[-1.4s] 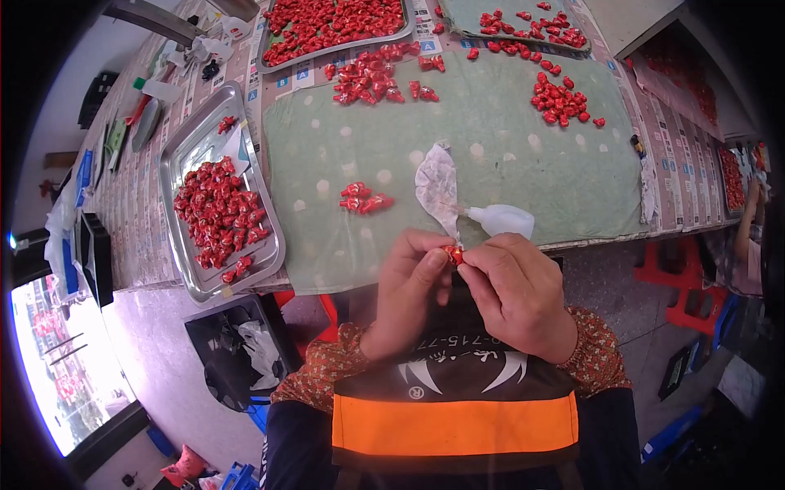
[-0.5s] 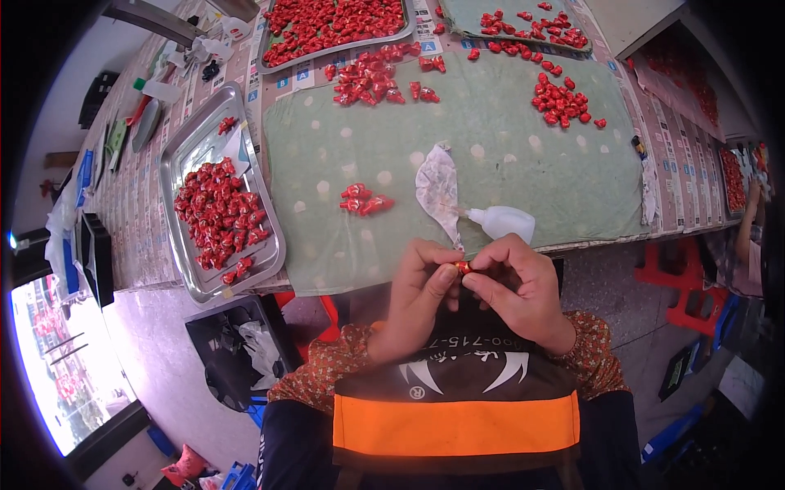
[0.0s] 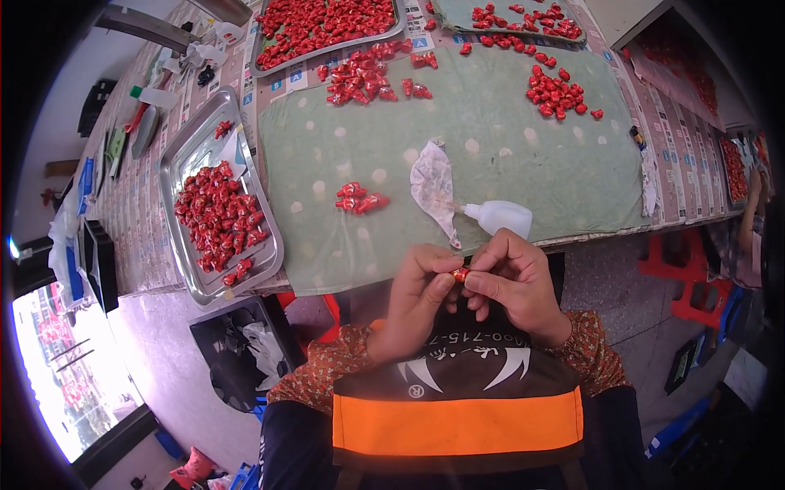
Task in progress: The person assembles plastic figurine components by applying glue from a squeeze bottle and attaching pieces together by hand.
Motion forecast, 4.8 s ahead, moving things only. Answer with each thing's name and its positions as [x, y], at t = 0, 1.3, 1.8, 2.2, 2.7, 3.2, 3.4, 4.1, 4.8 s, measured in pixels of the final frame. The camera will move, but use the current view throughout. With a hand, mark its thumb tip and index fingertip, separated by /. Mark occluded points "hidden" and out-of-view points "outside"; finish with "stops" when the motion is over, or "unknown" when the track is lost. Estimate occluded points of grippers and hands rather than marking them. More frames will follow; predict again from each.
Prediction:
assembled red figurine: [461, 274] [464, 272] [464, 282] [465, 278] [463, 272] [459, 268] [461, 266] [380, 204] [378, 207]
left hand: [447, 279]/[454, 264] [452, 278]/[457, 258] [453, 287]/[457, 275] [453, 283]/[457, 272] [452, 277]/[454, 271] [441, 263]/[441, 272] [445, 263]/[444, 271] [369, 209]/[360, 198] [366, 102]/[344, 97]
right hand: [471, 278]/[483, 271] [476, 285]/[483, 265] [477, 289]/[484, 278] [476, 281]/[484, 276] [475, 272]/[481, 275] [472, 277]/[472, 266] [471, 277]/[471, 269] [501, 254]/[499, 239] [495, 236]/[489, 197]

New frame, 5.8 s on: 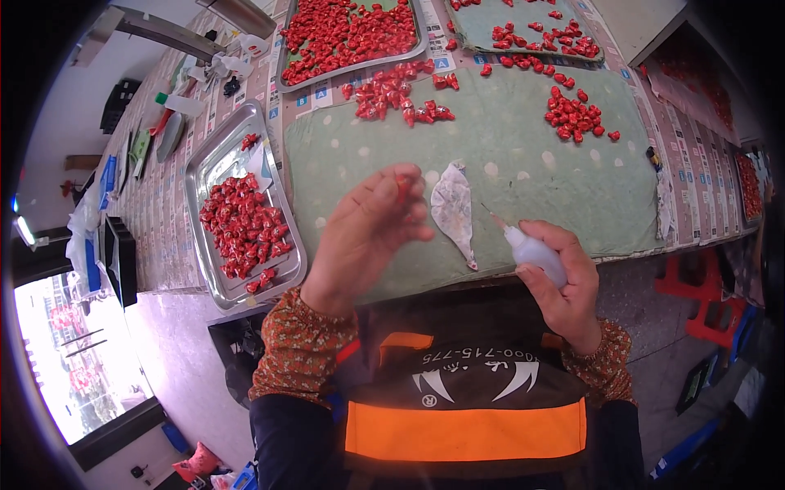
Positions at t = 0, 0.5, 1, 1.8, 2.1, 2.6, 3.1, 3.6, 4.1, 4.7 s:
white squeeze glue bottle: [536, 258] [534, 286] [522, 305] [523, 305] [517, 310] stops
red figurine body: [404, 184] [432, 243] [441, 262] [439, 255] [441, 262] [447, 265] stops
left hand: [384, 177]/[414, 170] [415, 232]/[443, 230] [421, 245]/[445, 255] [418, 247]/[444, 253] [422, 252]/[448, 258] [430, 260]/[456, 259] [433, 262]/[459, 261] [433, 262]/[458, 264] [435, 261]/[457, 267] [432, 260]/[450, 262]
right hand: [519, 269]/[531, 228] [515, 297]/[532, 261] [502, 314]/[512, 285] [502, 312]/[513, 283] [499, 315]/[507, 291] stops

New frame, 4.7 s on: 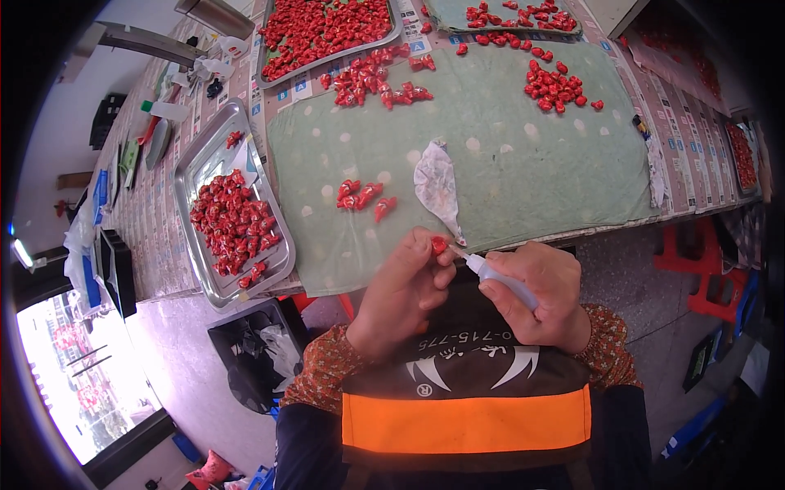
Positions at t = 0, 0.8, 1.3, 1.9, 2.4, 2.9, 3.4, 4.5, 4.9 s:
white squeeze glue bottle: [505, 281] [503, 285] [504, 282] [510, 278] [515, 274] [504, 235] [490, 216] [496, 213] [496, 213]
red figurine body: [439, 245] [434, 242] [433, 243] [432, 243] [429, 242] [422, 244] stops
left hand: [419, 240]/[439, 241] [418, 240]/[431, 230] [421, 246]/[429, 230] [425, 252]/[422, 233] [417, 247]/[419, 230] [409, 240]/[421, 227] [402, 233]/[417, 229] [402, 228]/[417, 237] [401, 227]/[420, 232]

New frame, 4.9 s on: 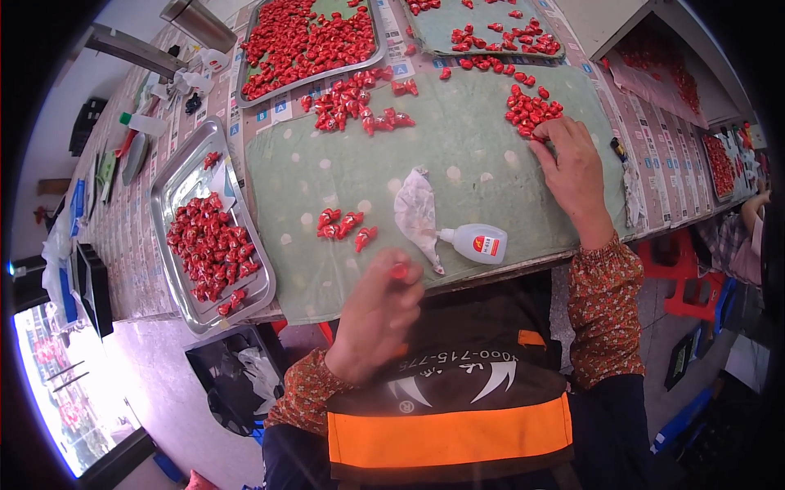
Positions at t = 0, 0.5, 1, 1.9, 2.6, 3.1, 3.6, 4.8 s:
red figurine body: [400, 271] [409, 270] [424, 279] [430, 276] [439, 291] [443, 302] [445, 309] [443, 297]
red figurine head: hidden [503, 191] [431, 283] [441, 277] [446, 291] [449, 301] [451, 308] [451, 293]
left hand: [382, 255]/[402, 261] [389, 256]/[413, 260] [406, 263]/[422, 278] [420, 278]/[426, 277] [432, 300]/[433, 289] [435, 311]/[433, 301] [441, 318]/[437, 309] [437, 305]/[440, 285]
right hand: [539, 144]/[545, 136] [514, 200]/[516, 192] [446, 289]/[444, 280] [454, 284]/[456, 277] [453, 299]/[454, 293] [455, 307]/[454, 301] [458, 314]/[456, 308] [460, 302]/[464, 295]

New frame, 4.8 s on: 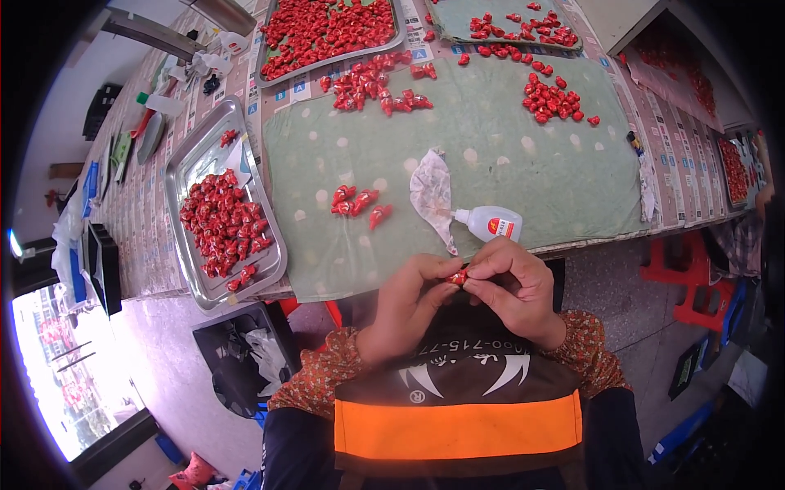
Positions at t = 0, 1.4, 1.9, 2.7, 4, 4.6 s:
white squeeze glue bottle: [492, 224] [492, 224] [492, 224] [482, 220] [503, 281] [501, 281]
red figurine body: [455, 279] [354, 220] hidden hidden [347, 219] [347, 219]
red figurine head: [464, 276] [365, 219] hidden hidden [359, 214] [359, 214]
red figurine body: hidden hidden hidden [410, 176] [422, 236] [422, 240]
left hand: [449, 287]/[452, 266] [351, 228]/[345, 213] [401, 113]/[394, 102] [394, 165]/[411, 151] [406, 238]/[418, 227] [411, 242]/[423, 236]
right hand: [472, 285]/[476, 277] [486, 263]/[482, 253] [500, 252]/[503, 241] [485, 241]/[474, 201] [482, 291]/[493, 257] [479, 289]/[490, 261]

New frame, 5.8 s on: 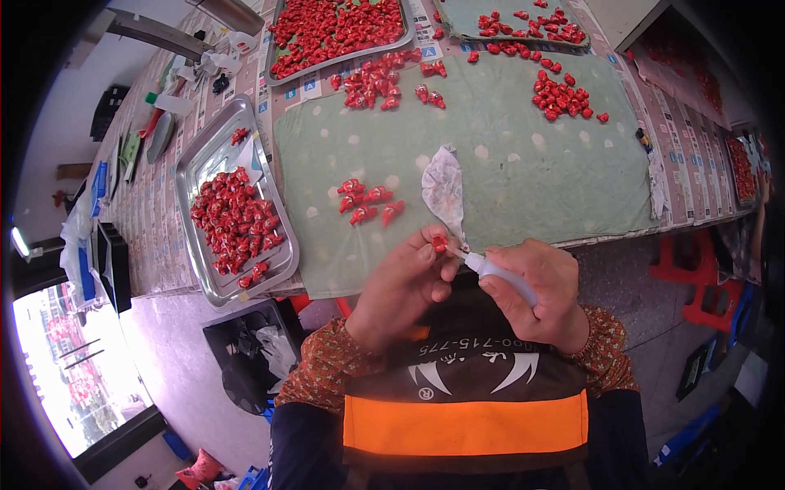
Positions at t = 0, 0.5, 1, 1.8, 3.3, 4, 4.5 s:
white squeeze glue bottle: [504, 278] [504, 277] [504, 277] [501, 282] [502, 223] stops
left hand: [429, 247]/[442, 238] [426, 247]/[441, 237] [426, 246]/[441, 236] [422, 247]/[429, 230] [412, 239]/[428, 232] [415, 239]/[433, 231] unknown
right hand: [486, 282]/[494, 256] [487, 282]/[494, 256] [487, 281]/[494, 255] [485, 286]/[493, 262] [508, 213]/[520, 202] [558, 112]/[562, 108] [557, 136]/[565, 135]

